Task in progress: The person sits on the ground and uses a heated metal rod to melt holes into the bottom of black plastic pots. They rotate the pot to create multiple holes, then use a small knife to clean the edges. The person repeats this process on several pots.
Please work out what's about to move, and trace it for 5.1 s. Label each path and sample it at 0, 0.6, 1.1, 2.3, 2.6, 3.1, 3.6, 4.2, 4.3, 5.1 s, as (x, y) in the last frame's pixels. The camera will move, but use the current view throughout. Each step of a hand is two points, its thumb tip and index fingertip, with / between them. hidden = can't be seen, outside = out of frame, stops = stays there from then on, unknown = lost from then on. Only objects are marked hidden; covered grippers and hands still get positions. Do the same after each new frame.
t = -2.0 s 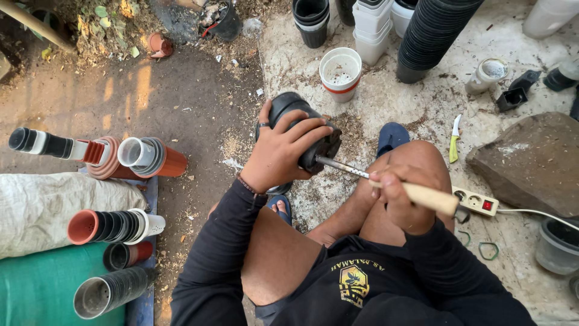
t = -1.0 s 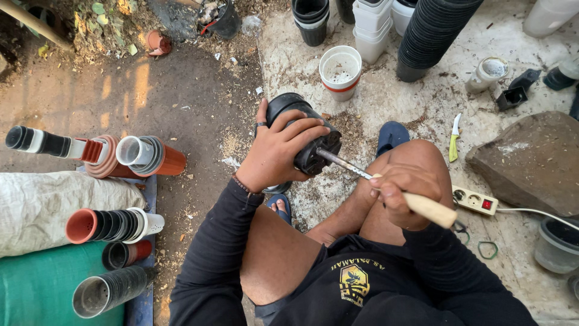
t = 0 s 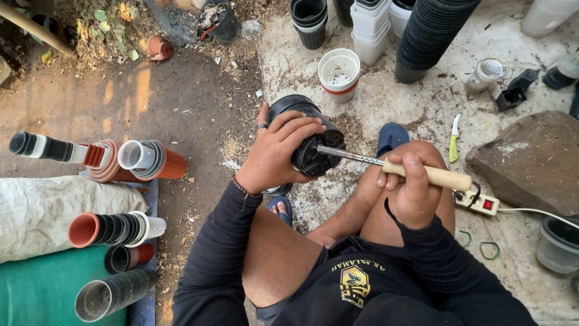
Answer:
wooden-handled soldering iron: (392, 167) (426, 164) (397, 129) (431, 131) (438, 128) (443, 127) (447, 126) (450, 136) (448, 142) (374, 137)
black plastic pot: (305, 135) (304, 131) (344, 144) outside outside outside outside outside outside hidden
left hand: (312, 178)/(322, 130) (312, 174)/(301, 104) (343, 192)/(327, 111) outside outside outside (450, 1)/outside (401, 11)/outside (338, 44)/(364, 21) (283, 191)/(260, 172)
right hand: (413, 156)/(395, 158) (460, 162)/(435, 164) (414, 141)/(404, 126) (435, 130)/(430, 123) (443, 128)/(437, 122) (448, 126)/(444, 119) (453, 124)/(448, 118) (451, 125)/(447, 119) (450, 132)/(448, 126) (382, 134)/(379, 129)

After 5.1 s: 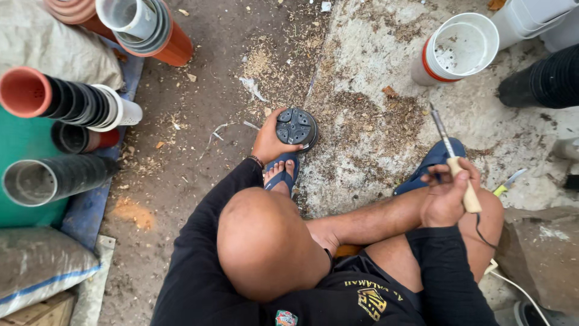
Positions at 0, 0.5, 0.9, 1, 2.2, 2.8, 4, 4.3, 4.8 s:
wooden-handled soldering iron: (454, 163) (446, 161) (414, 142) (402, 140) (391, 162) (504, 234) (477, 263) (475, 263) (486, 276)
black plastic pot with white label: (296, 129) (278, 117) (319, 120) (340, 120) (303, 105) (360, 136) (401, 145) stops
black plastic pot: hidden hidden hidden hidden (389, 166) (403, 186) stops
left hand: (301, 147)/(282, 107) (272, 122)/(247, 92) (308, 128)/(289, 85) (328, 133)/(309, 84) (309, 141)/(296, 87) (342, 180)/(395, 121) (370, 196)/(451, 167) (367, 197)/(448, 165) (368, 197)/(445, 153)
right hand: (470, 170)/(466, 158) (464, 168)/(457, 154) (396, 146)/(411, 139) (386, 144)/(401, 136) (376, 160)/(384, 155) (535, 256)/(510, 227) (489, 281)/(478, 255) (492, 279)/(477, 253) (510, 296)/(493, 271)

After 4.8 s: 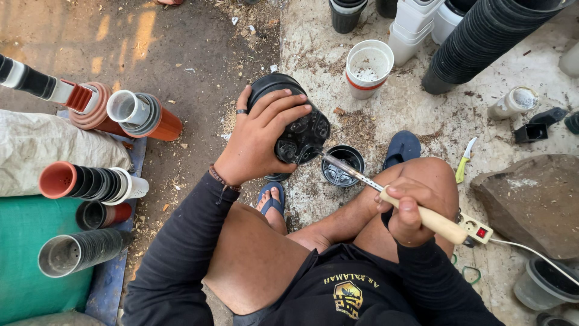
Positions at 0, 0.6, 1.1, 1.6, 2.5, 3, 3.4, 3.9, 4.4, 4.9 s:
wooden-handled soldering iron: (389, 195) (377, 193) (379, 189) (373, 196) (364, 197) (373, 196) (365, 202) (361, 199) (362, 196) (366, 201)
right hand: (408, 202)/(395, 190) (386, 197)/(376, 188) (394, 193)/(381, 185) (385, 201)/(374, 192) (358, 204)/(372, 195) (368, 201)/(380, 199) (361, 207)/(373, 205) (358, 204)/(368, 202) (359, 200)/(371, 198) (363, 207)/(376, 203)

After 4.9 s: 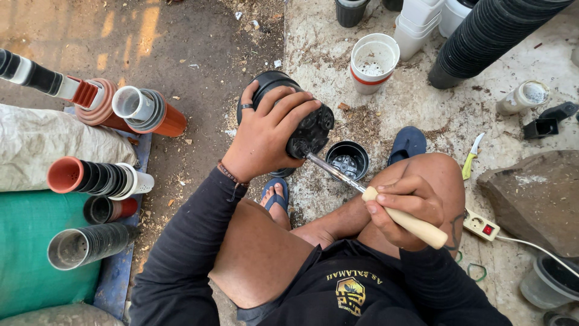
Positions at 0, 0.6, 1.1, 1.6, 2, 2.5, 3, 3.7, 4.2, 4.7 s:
wooden-handled soldering iron: (372, 196) (370, 196) (368, 193) (374, 196) (374, 195) (374, 193) (374, 192) (379, 191) stops
black plastic pot with white label: (289, 116) (289, 115) (286, 114) (290, 116) (294, 118) (295, 116) (296, 114) (299, 116) stops
left hand: (299, 160)/(317, 105) (298, 161)/(321, 106) (296, 161)/(319, 107) (298, 163)/(324, 111) (300, 166)/(328, 112) (299, 163)/(324, 108) (300, 162)/(325, 108) (300, 166)/(331, 115) stops
right hand: (368, 201)/(382, 198) (365, 202)/(377, 200) (365, 197)/(378, 196) (370, 203)/(384, 200) (369, 201)/(385, 199) (372, 196)/(385, 195) (371, 196)/(386, 194) (375, 196)/(389, 196) (373, 195)/(387, 196) (381, 192)/(393, 192)

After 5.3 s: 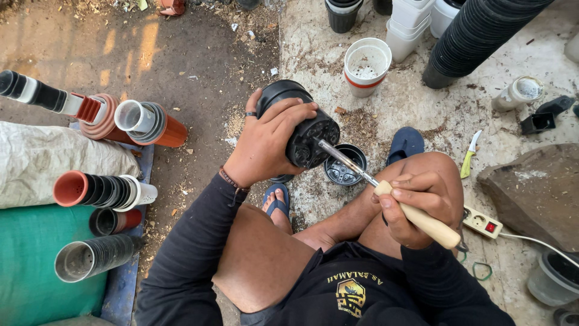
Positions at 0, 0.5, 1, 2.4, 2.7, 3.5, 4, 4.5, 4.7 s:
wooden-handled soldering iron: (385, 190) (382, 189) (381, 188) (385, 185) (398, 184) (389, 181) (393, 180) (397, 187) (390, 186)
left hand: (305, 167)/(314, 115) (302, 169)/(319, 121) (304, 168)/(322, 120) (299, 170)/(321, 124) (302, 168)/(317, 122) (300, 171)/(319, 126) (301, 172)/(319, 126) (296, 165)/(306, 117) (295, 165)/(306, 119)
right hand: (385, 195)/(400, 194) (379, 195)/(394, 194) (376, 192)/(386, 198) (386, 190)/(399, 191) (401, 187)/(412, 188) (389, 184)/(402, 186) (397, 181)/(405, 184) (398, 190)/(410, 191) (388, 190)/(395, 199)

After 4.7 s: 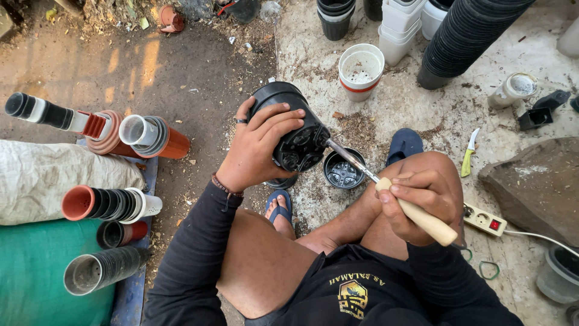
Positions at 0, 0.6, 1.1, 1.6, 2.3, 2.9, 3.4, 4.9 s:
wooden-handled soldering iron: (385, 186) (382, 186) (390, 183) (379, 185) (383, 183) (390, 184) (420, 179) (415, 141)
left hand: (293, 170)/(300, 125) (293, 170)/(300, 125) (293, 169)/(301, 125) (291, 170)/(297, 123) (292, 170)/(296, 120) (294, 169)/(293, 118) (294, 166)/(272, 100) (246, 117)/(255, 91)
right hand: (383, 189)/(390, 198) (379, 193)/(390, 191) (390, 184)/(401, 186) (377, 189)/(389, 189) (385, 184)/(393, 186) (393, 187)/(405, 187) (434, 183)/(445, 177) (431, 150)/(429, 137)

